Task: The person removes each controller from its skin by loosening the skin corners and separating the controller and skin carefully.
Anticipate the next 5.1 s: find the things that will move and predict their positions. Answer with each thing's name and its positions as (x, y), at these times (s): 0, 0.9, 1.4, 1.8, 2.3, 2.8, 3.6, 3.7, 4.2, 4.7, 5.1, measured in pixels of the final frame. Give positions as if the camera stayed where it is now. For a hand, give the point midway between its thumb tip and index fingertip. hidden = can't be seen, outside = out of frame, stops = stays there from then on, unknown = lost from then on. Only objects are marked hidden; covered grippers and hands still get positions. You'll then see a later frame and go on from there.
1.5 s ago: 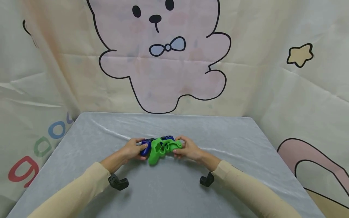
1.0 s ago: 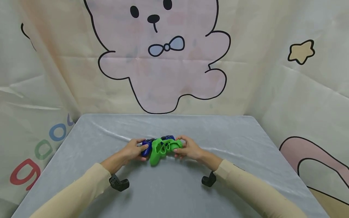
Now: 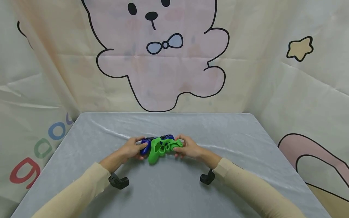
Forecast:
green silicone controller skin: (164, 147) (163, 147) (165, 149) (166, 149) (167, 148) (170, 147) (171, 143) stops
left hand: (147, 141) (147, 141) (146, 139) (146, 139) (145, 139) (147, 141) (146, 142) (146, 142) (144, 143) (152, 135) (163, 139)
right hand: (175, 146) (175, 148) (177, 147) (176, 147) (176, 144) (176, 142) (177, 137) (177, 137) (175, 138) stops

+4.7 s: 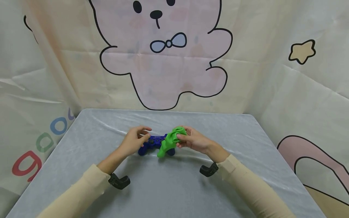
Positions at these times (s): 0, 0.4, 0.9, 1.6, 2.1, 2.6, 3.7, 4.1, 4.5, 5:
green silicone controller skin: (172, 140) (171, 139) (170, 142) (169, 155) (165, 155) (165, 157) (163, 154) (164, 155) (166, 154) (175, 143)
left hand: (153, 133) (165, 137) (164, 146) (161, 150) (157, 157) (154, 157) (154, 151) (157, 154) (155, 153) (162, 144)
right hand: (176, 135) (176, 133) (180, 139) (180, 156) (179, 159) (183, 164) (177, 154) (179, 155) (182, 152) (193, 141)

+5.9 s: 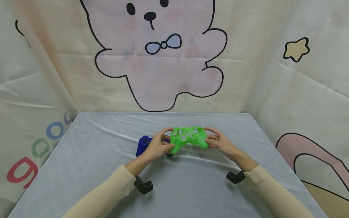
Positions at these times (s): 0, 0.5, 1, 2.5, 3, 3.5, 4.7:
green silicone controller skin: (189, 137) (197, 135) (205, 135) (217, 141) stops
left hand: (177, 137) (186, 136) (195, 136) (209, 143) (207, 145) (207, 146) (204, 144)
right hand: (207, 135) (215, 133) (222, 132) (231, 138) (230, 140) (231, 141) (226, 132)

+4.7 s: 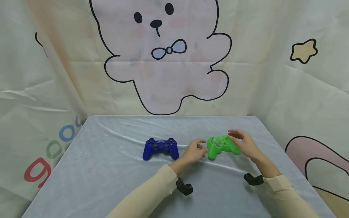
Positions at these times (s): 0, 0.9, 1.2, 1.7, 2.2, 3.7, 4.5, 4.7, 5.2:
left hand: (209, 146) (191, 142) (181, 141) (167, 144) (153, 142) (147, 143) (149, 143) stops
right hand: (232, 134) (202, 139) (195, 141) (187, 144) (184, 146) (176, 145) stops

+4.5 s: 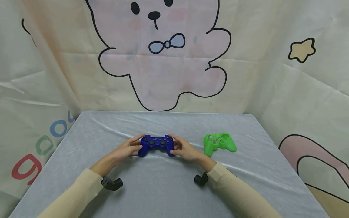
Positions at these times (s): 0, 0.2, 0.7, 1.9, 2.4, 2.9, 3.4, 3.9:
blue game controller: (156, 143) (157, 143) (157, 143) (161, 140) (168, 139) (176, 141) (181, 142) (181, 144)
left hand: (146, 140) (146, 142) (146, 143) (150, 140) (156, 140) (164, 141) (169, 143) (170, 145)
right hand: (171, 144) (171, 144) (172, 144) (176, 140) (182, 139) (189, 140) (194, 141) (195, 143)

